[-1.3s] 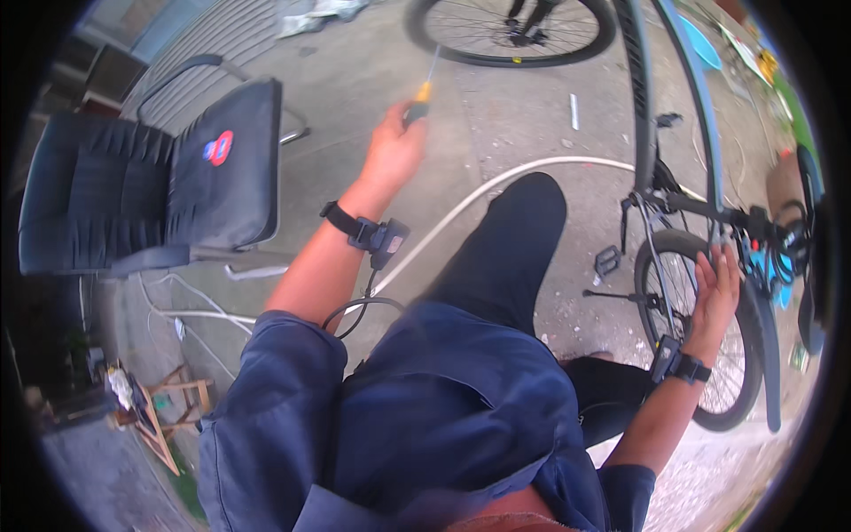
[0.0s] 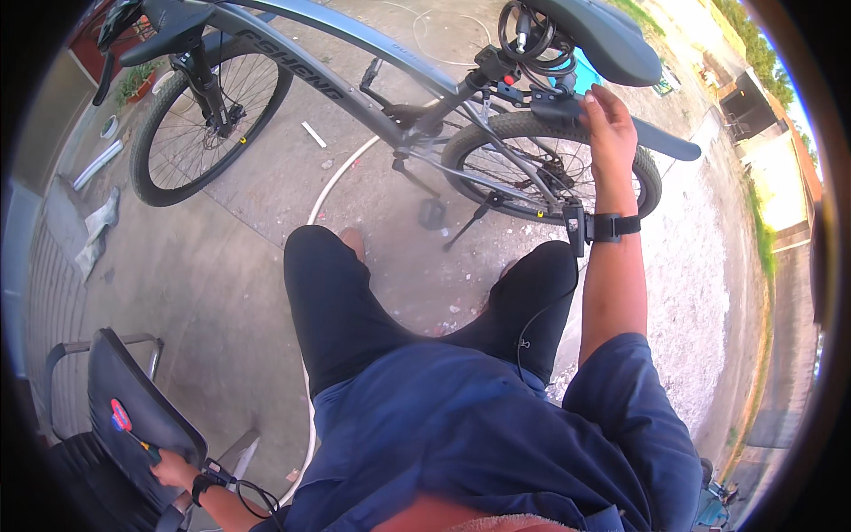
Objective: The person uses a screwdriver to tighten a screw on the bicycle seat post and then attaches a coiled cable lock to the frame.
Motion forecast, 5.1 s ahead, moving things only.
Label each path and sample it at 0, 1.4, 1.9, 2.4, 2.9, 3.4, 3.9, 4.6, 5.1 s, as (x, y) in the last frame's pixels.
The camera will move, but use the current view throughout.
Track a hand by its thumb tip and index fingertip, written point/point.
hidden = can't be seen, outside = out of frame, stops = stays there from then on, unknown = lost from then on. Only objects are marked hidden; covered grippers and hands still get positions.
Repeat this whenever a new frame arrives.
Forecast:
black coiled cable lock with keys: (535, 37) (537, 56) (523, 94) (522, 110) (546, 111) (547, 121) (541, 115) stops
left hand: (158, 450)/(152, 462) (498, 89)/(476, 63) (503, 126)/(504, 119) (505, 162)/(509, 152) (487, 38)/(462, 11) (499, 24)/(496, 15) (470, 41)/(461, 48) (449, 85)/(451, 75) (459, 131)/(447, 113)
right hand: (587, 95)/(590, 87) (551, 115)/(573, 116) (521, 180)/(520, 152) (553, 86)/(535, 73) (584, 106)/(564, 103) (584, 121)/(565, 117) (584, 121)/(564, 113) (585, 113)/(563, 106) unknown

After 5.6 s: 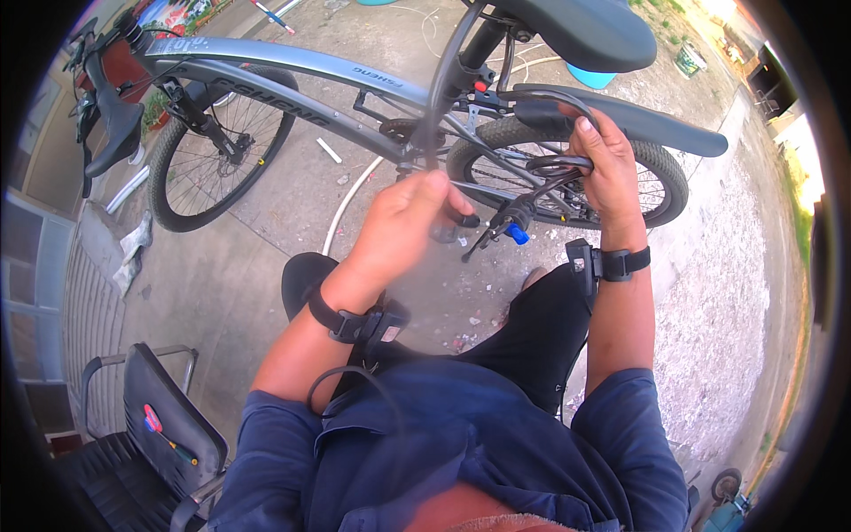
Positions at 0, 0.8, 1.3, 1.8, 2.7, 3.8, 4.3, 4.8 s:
black coiled cable lock with keys: (532, 117) (522, 115) (538, 107) (524, 124) (449, 68) (564, 156) (510, 126) (474, 124)
left hand: (440, 176)/(459, 205) (495, 194)/(485, 233) (456, 164)/(453, 129) (511, 169)/(515, 140) (458, 154)/(434, 95) (506, 54)/(487, 41) (469, 208)/(459, 159) (417, 160)/(426, 155)
right hand: (581, 120)/(561, 109) (570, 141)/(565, 128) (620, 141)/(621, 130) (545, 154)/(557, 151) (613, 75)/(622, 76) (593, 173)/(577, 195) (517, 134)/(487, 150) (551, 85)/(552, 63)

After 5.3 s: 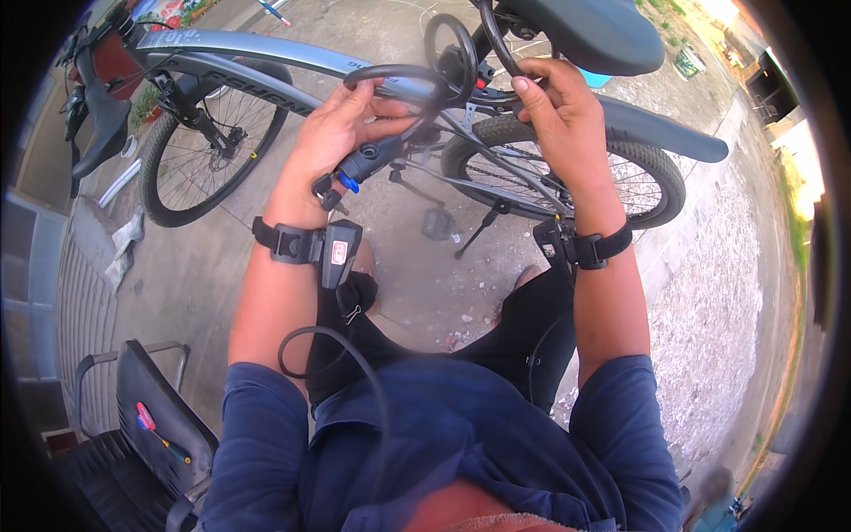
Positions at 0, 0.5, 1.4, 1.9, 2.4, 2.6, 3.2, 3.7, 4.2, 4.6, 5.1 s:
black coiled cable lock with keys: (439, 80) (428, 55) (418, 71) (417, 72) (413, 47) (444, 32) (501, 41) (512, 45) (531, 57) (535, 69) (532, 98)
left hand: (364, 78)/(386, 81) (364, 32)/(378, 35) (337, 68)/(346, 58) (337, 73)/(348, 69) (319, 32)/(332, 35) (374, 6)/(378, 7) outside outside (509, 119)/(508, 95) (542, 121)/(528, 76) (527, 146)/(498, 95)
right hand: (517, 86)/(521, 71) (516, 69)/(514, 58) (510, 74)/(513, 57) (518, 73)/(509, 55) (523, 88)/(498, 61) (554, 93)/(527, 62) (561, 40)/(563, 17) (564, 17)/outside (557, 64)/(556, 43) (544, 83)/(553, 95) (537, 143)/(557, 141)

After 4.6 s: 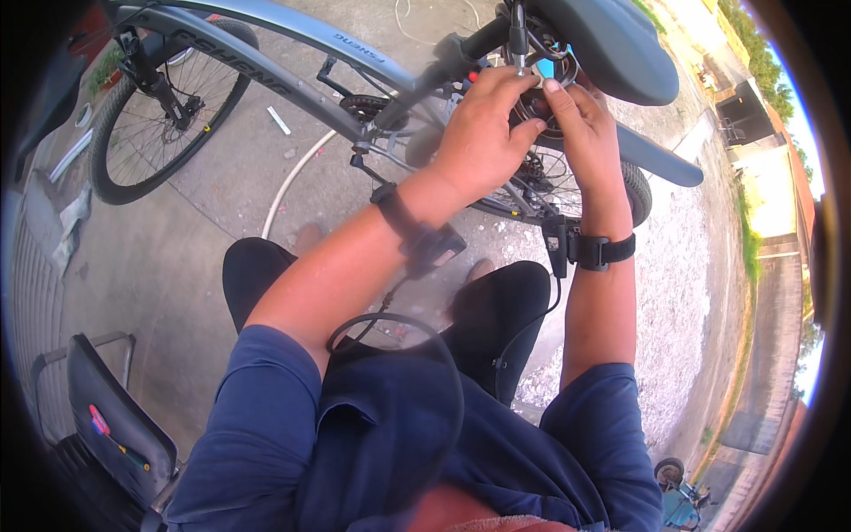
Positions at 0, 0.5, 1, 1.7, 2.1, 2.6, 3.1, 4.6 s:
black coiled cable lock with keys: (539, 73) (534, 102) (477, 106) (457, 31) (477, 28) (493, 29) (519, 65) (501, 194)
left hand: (537, 125)/(531, 79) (522, 150)/(496, 93) (406, 112)/(429, 89) outside/(397, 3) outside outside/(420, 2) (456, 85)/(451, 87) (431, 204)/(428, 187)
right hand: (547, 89)/(549, 101) (532, 148)/(551, 148) (563, 121)/(555, 96) (545, 8)/outside outside (584, 20)/(568, 7) (577, 69)/(569, 69) (513, 56)/(508, 51)

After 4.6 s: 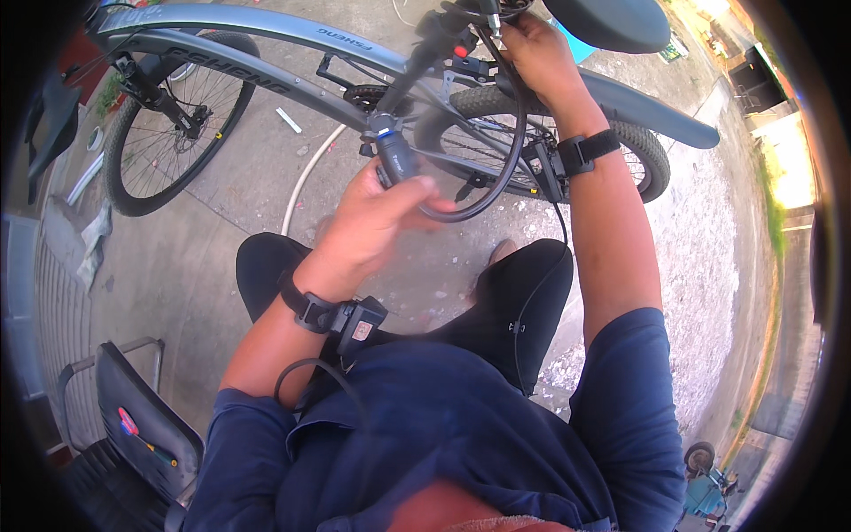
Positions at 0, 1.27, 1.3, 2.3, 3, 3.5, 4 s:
black coiled cable lock with keys: (503, 166) (490, 114) (494, 114) (484, 80) (486, 131) (507, 163) (504, 171)
left hand: (428, 181)/(426, 166) (425, 103)/(416, 101) (432, 99)/(422, 97) (432, 141)/(418, 96) (348, 191)/(339, 157) (356, 196)/(370, 182) (303, 178)/(324, 167)
right hand: (499, 26)/(496, 23) (503, 22)/(496, 15) (503, 20)/(495, 14) (526, 11)/(513, 14) (529, 34)/(518, 26) (511, 64)/(525, 48) (482, 51)/(482, 59)

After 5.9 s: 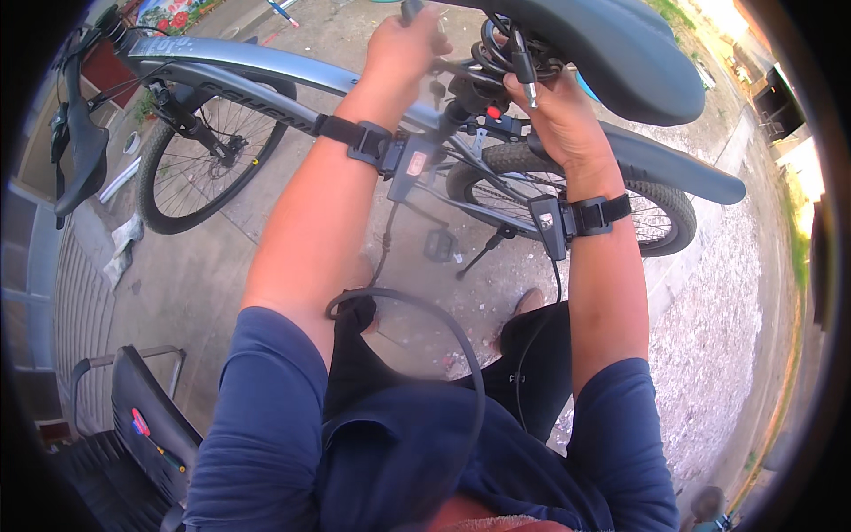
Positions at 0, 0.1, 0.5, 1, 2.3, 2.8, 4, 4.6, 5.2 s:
black coiled cable lock with keys: (495, 56) (491, 57) (509, 63) (521, 82) (476, 68) (506, 74) (498, 75) (509, 84) (526, 84)
left hand: (396, 10)/(412, 25) (435, 19)/(437, 32) (476, 31)/(472, 24) (457, 42)/(449, 33) (413, 23)/(438, 33) (490, 32)/(505, 32) (502, 134)/(496, 119) (489, 73)/(465, 70) (534, 75)/(507, 82)
right hand: (509, 74)/(508, 43) (518, 78)/(516, 41) (571, 66)/(572, 45) (596, 116)/(589, 101) (537, 81)/(528, 64) (558, 64)/(555, 48) (514, 159)/(518, 144) (520, 125)/(498, 127) (543, 110)/(520, 106)

